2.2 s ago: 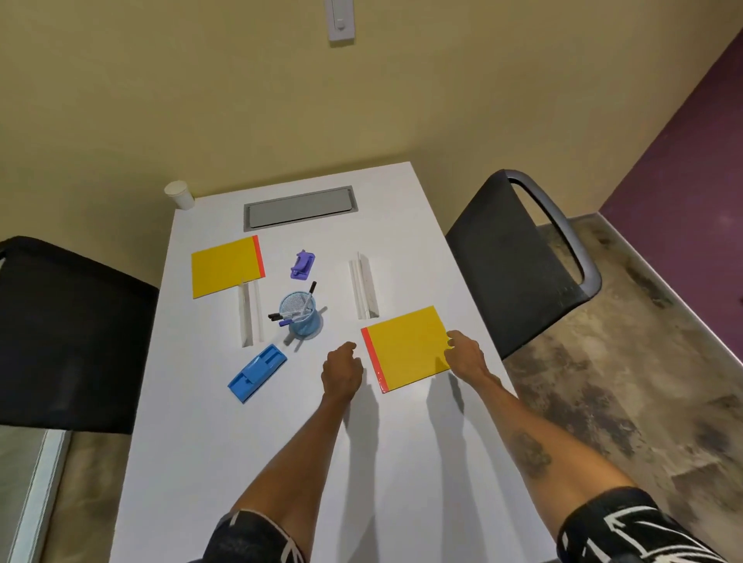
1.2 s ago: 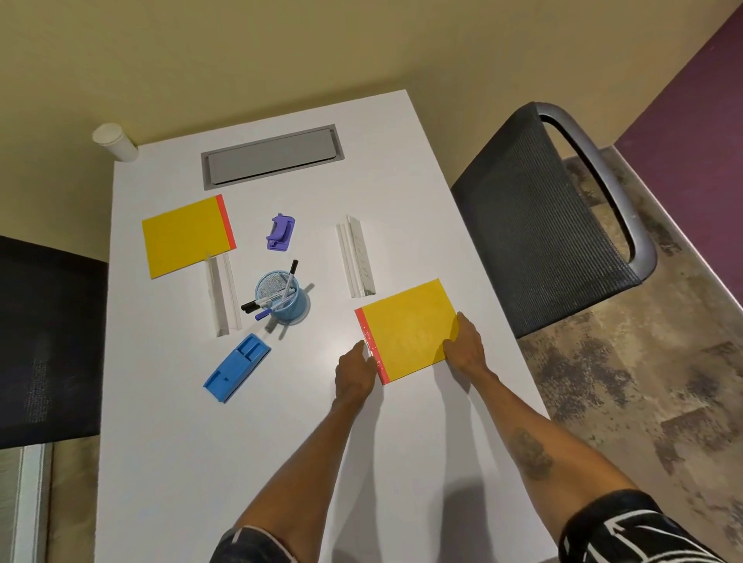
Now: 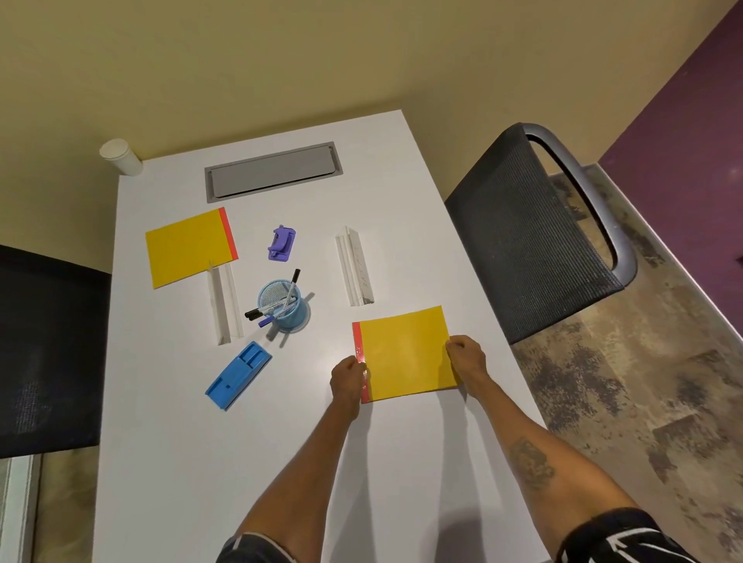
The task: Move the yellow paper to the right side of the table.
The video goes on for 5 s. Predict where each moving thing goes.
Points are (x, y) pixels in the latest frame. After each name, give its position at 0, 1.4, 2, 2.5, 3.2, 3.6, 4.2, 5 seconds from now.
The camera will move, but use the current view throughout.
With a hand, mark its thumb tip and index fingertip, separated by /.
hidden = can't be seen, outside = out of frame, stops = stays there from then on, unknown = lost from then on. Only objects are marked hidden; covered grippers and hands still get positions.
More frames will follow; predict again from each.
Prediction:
yellow paper with red strip: (405, 354) (483, 349) (639, 361) (721, 287) (706, 137) (657, 69) (561, 37) (424, 61)
left hand: (363, 374)/(366, 373) (426, 392)/(401, 385) (606, 399)/(573, 370) (705, 303)/(679, 281) (693, 133)/(675, 122) (647, 66)/(628, 62) (553, 39)/(541, 38) (416, 75)/(404, 77)
right hand: (453, 345)/(449, 343) (565, 381)/(550, 356) outside outside outside (708, 51)/(694, 51) (590, 15)/(577, 17) (437, 38)/(423, 44)

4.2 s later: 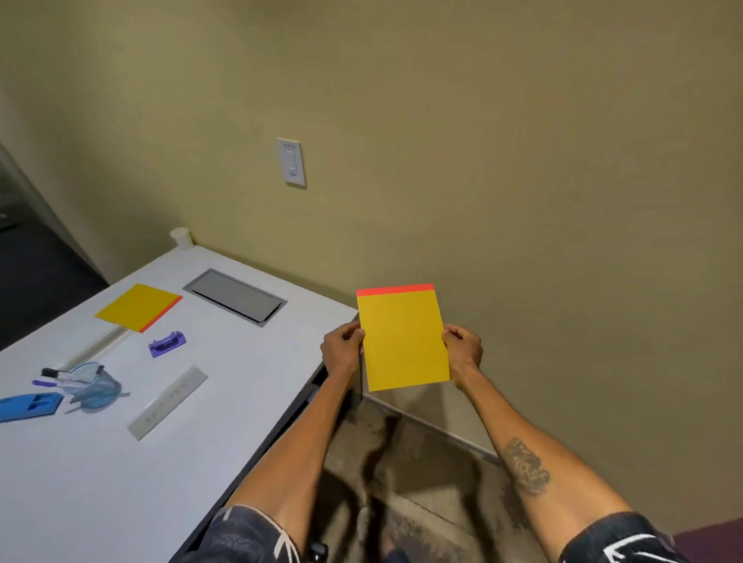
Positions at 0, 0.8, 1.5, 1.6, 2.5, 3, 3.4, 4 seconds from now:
yellow paper with red strip: (403, 337) (321, 295) (294, 297) (294, 297) (294, 303) (294, 308) stops
left hand: (360, 333)/(362, 326) (286, 292)/(285, 288) (266, 293)/(262, 295) (267, 294)/(264, 295) (273, 297)/(276, 295) (270, 302)/(272, 304) (275, 299)/(278, 304) (254, 300)/(244, 307)
right hand: (447, 336)/(444, 330) (351, 276)/(342, 274) (314, 272)/(312, 271) (316, 272)/(314, 268) (304, 278)/(301, 281) (302, 281)/(302, 281) (305, 282)/(305, 281) (276, 282)/(271, 276)

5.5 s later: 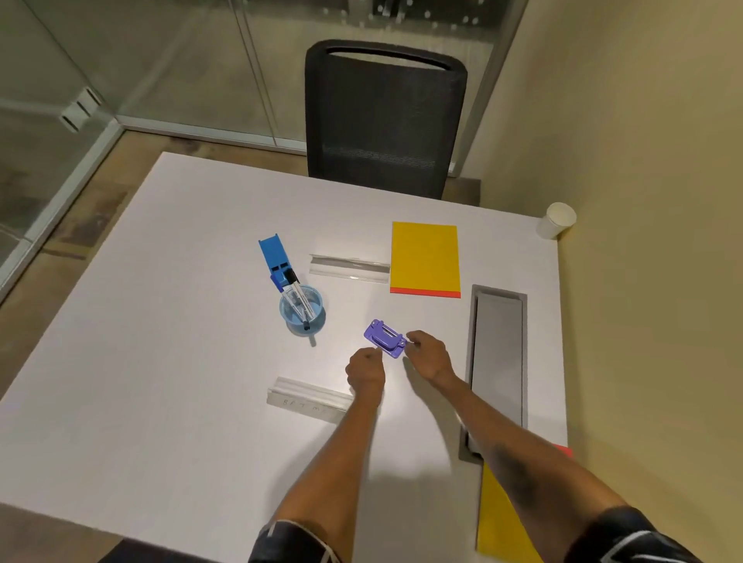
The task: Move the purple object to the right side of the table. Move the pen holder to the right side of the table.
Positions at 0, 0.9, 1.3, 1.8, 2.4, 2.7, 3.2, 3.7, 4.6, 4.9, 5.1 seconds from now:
purple hole punch: (385, 338) (399, 344) (440, 350) (519, 384) (545, 399) stops
left hand: (377, 356)/(381, 357) (393, 355)/(400, 359) (434, 359)/(442, 365) (523, 390)/(521, 378) (549, 414)/(554, 400) (549, 414)/(552, 399) (559, 408)/(556, 409) (495, 369)/(488, 360) (323, 349)/(327, 347) (288, 365)/(291, 353) (269, 349)/(272, 337)
right hand: (414, 351)/(409, 343) (408, 353)/(408, 345) (444, 361)/(451, 355) (528, 394)/(530, 386) (558, 412)/(556, 404) (556, 413)/(554, 412) (553, 407)/(556, 403) (522, 371)/(535, 360) (378, 333)/(383, 316) (350, 328)/(355, 312) (343, 318)/(344, 309)

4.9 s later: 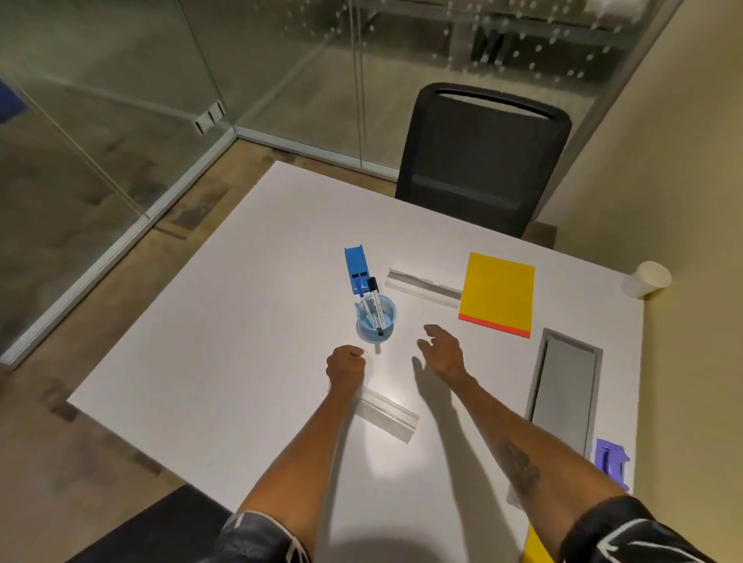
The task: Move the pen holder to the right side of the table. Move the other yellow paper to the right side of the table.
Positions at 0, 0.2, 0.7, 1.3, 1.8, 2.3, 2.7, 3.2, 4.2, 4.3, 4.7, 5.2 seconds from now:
light blue pen holder with pens: (375, 317) (375, 317) (376, 317) (395, 319) (478, 335) (578, 377) (622, 404) (642, 416) stops
left hand: (359, 363)/(362, 354) (344, 345)/(347, 336) (351, 313)/(357, 311) (376, 310)/(376, 308) (464, 323)/(464, 324) (572, 370)/(576, 367) (622, 403)/(628, 394) (634, 417)/(646, 401) (606, 424)/(593, 409) (593, 423)/(580, 407) (526, 373)/(521, 359) (477, 334)/(474, 321)
right hand: (422, 342)/(427, 329) (416, 332)/(416, 324) (401, 314)/(394, 315) (421, 318)/(413, 314) (511, 342)/(501, 335) (619, 397)/(609, 383) (671, 424)/(667, 412) (679, 437)/(674, 422) (642, 464)/(636, 448) (628, 456)/(622, 441) (576, 404)/(567, 389) (538, 352)/(549, 337)

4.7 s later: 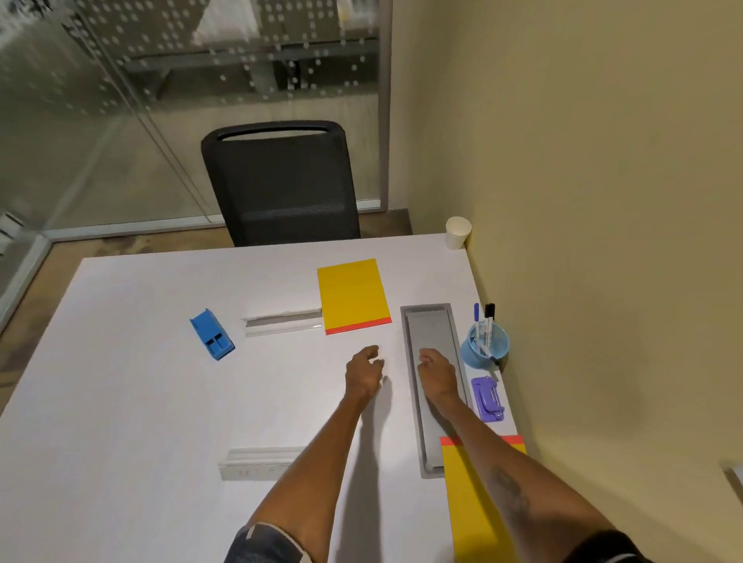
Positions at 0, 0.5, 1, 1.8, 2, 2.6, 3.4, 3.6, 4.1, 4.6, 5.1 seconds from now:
yellow paper with red strip: (353, 296) (353, 296) (353, 296) (360, 299) (367, 301) (374, 300) (383, 360) (385, 356) (402, 395) (449, 442) (487, 499)
left hand: (379, 360)/(375, 348) (332, 345)/(329, 334) (324, 344)/(317, 341) (331, 336)/(338, 343) (342, 335)/(348, 343) (347, 326)/(347, 321) (346, 358)/(349, 351) (344, 367)/(345, 358) (359, 412)/(356, 397) (399, 448)/(402, 437) (442, 496)/(440, 486)
right hand: (428, 365)/(420, 355) (388, 335)/(395, 317) (375, 324)/(389, 304) (388, 314)/(393, 307) (390, 312)/(392, 312) (397, 279)/(394, 276) (400, 312)/(393, 308) (436, 317)/(441, 296) (452, 399)/(452, 388) (506, 442)/(494, 440) (544, 511)/(534, 513)

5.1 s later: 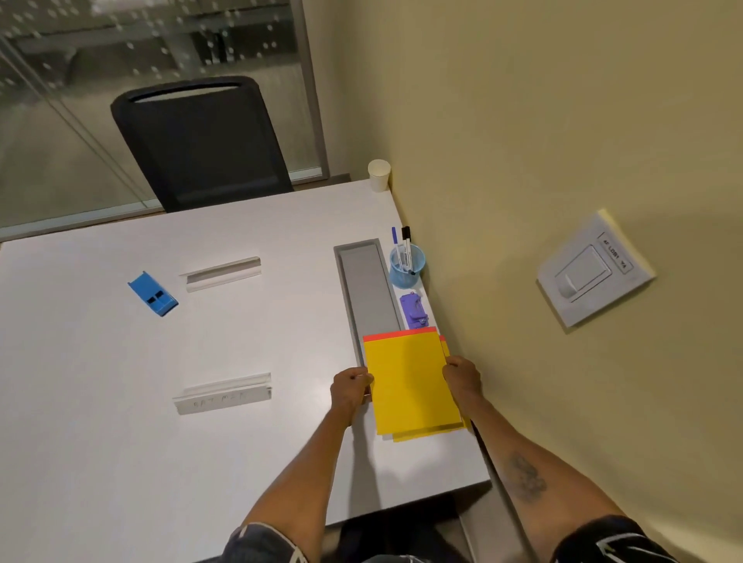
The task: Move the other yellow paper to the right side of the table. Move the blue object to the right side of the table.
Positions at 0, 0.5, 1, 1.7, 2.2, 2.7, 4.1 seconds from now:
yellow paper with red strip: (411, 381) (419, 383) (420, 386) (418, 387) (410, 396) (410, 396) hidden
left hand: (370, 381)/(370, 376) (383, 383)/(390, 382) (387, 390)/(395, 392) (372, 381)/(379, 377) (315, 340)/(319, 335) (247, 324)/(247, 319) (152, 321)/(136, 317)
right hand: (451, 376)/(446, 381) (453, 379)/(445, 379) (450, 380)/(455, 364) (436, 364)/(441, 347) (362, 327)/(360, 310) (289, 298)/(289, 284) (173, 306)/(177, 286)

